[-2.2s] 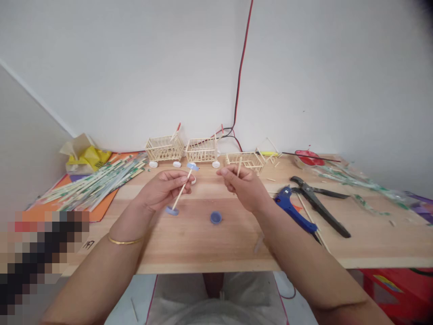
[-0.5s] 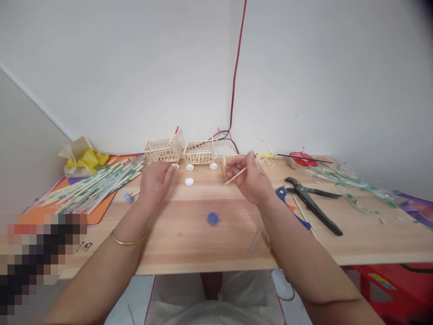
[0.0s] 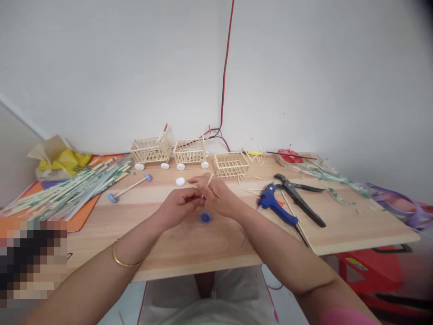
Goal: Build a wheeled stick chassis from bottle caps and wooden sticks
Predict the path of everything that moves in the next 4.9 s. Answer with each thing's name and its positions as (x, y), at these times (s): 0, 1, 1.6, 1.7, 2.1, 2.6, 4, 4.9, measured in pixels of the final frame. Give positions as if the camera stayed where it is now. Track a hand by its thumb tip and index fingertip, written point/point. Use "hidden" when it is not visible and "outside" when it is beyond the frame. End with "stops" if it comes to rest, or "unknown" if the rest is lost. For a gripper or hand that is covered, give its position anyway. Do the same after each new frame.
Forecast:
short wooden stick: (206, 188) (206, 216) (181, 178) (181, 179) (181, 178) (182, 180) (180, 177) (192, 187)
blue hot glue gun: (272, 201) (281, 188) (233, 180) (231, 188) (229, 192) (228, 192) (224, 192) (222, 201)
left hand: (205, 201)/(206, 204) (212, 221)/(213, 224) (185, 180)/(185, 180) (184, 179)/(184, 179) (183, 180)/(184, 180) (183, 181)/(185, 180) (183, 179)/(184, 178) (196, 192)/(200, 190)
right hand: (198, 182)/(190, 184) (280, 199)/(281, 189) (227, 187)/(224, 198) (227, 193)/(225, 205) (223, 200)/(225, 212) (221, 201)/(228, 213) (216, 204)/(224, 202) (214, 190)/(210, 178)

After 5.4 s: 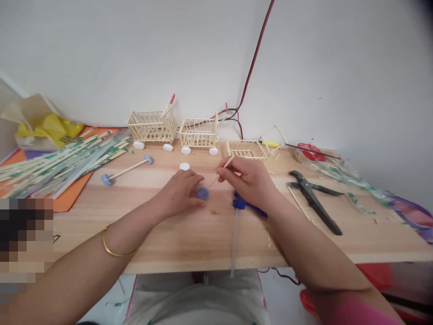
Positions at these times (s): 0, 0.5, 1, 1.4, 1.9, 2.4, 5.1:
short wooden stick: (221, 172) (214, 178) (211, 179) (210, 180) (209, 179) (208, 179) (189, 158)
blue bottle cap: (202, 193) (202, 193) (201, 193) (202, 193) (202, 193) (201, 193) (194, 173)
left hand: (205, 203)/(207, 183) (204, 198)/(202, 193) (203, 197)/(200, 194) (203, 198)/(202, 194) (203, 198)/(203, 193) (202, 197)/(202, 193) (196, 178)/(195, 173)
right hand: (220, 170)/(221, 177) (211, 181)/(211, 185) (209, 183)/(208, 187) (206, 182)/(208, 187) (204, 183)/(208, 187) (204, 183)/(209, 188) (250, 203)/(253, 207)

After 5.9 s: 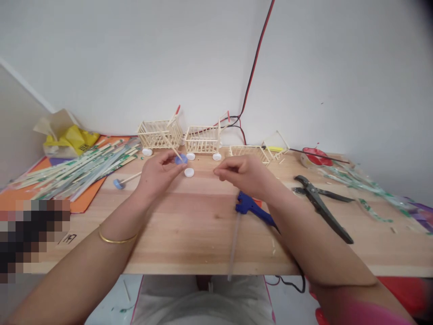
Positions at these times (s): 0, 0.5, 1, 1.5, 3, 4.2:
short wooden stick: (174, 149) (169, 146) (166, 143) (175, 151) (203, 177) (205, 177)
blue bottle cap: (182, 161) (177, 159) (179, 160) (183, 164) (201, 189) (204, 190)
left hand: (187, 164)/(184, 159) (183, 162)/(180, 159) (184, 165)/(182, 160) (187, 168)/(185, 162) (202, 194)/(203, 192) (203, 187)/(203, 189)
right hand: (218, 172)/(219, 180) (208, 189)/(212, 191) (204, 187)/(204, 188) (203, 179)/(203, 183) (202, 181)/(207, 184) (203, 182)/(208, 184)

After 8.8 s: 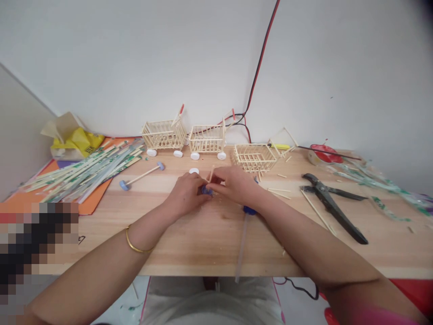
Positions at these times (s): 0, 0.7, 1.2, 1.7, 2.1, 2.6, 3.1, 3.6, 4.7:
left hand: (210, 196)/(207, 192) (209, 190)/(207, 187) (207, 193)/(206, 189) (210, 196)/(205, 188) (208, 183)/(209, 185) stops

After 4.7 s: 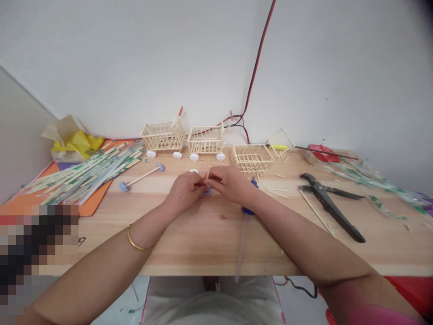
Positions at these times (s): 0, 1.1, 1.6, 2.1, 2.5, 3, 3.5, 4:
short wooden stick: (208, 178) (207, 178) (207, 178) (207, 178) (207, 178) (207, 179) (208, 176) (190, 180)
left hand: (206, 186)/(204, 190) (205, 185)/(204, 190) (205, 186)/(205, 190) (205, 185)/(203, 191) (206, 186)/(205, 190) (206, 186)/(205, 189) (195, 180)/(201, 177) (195, 173)/(192, 175)

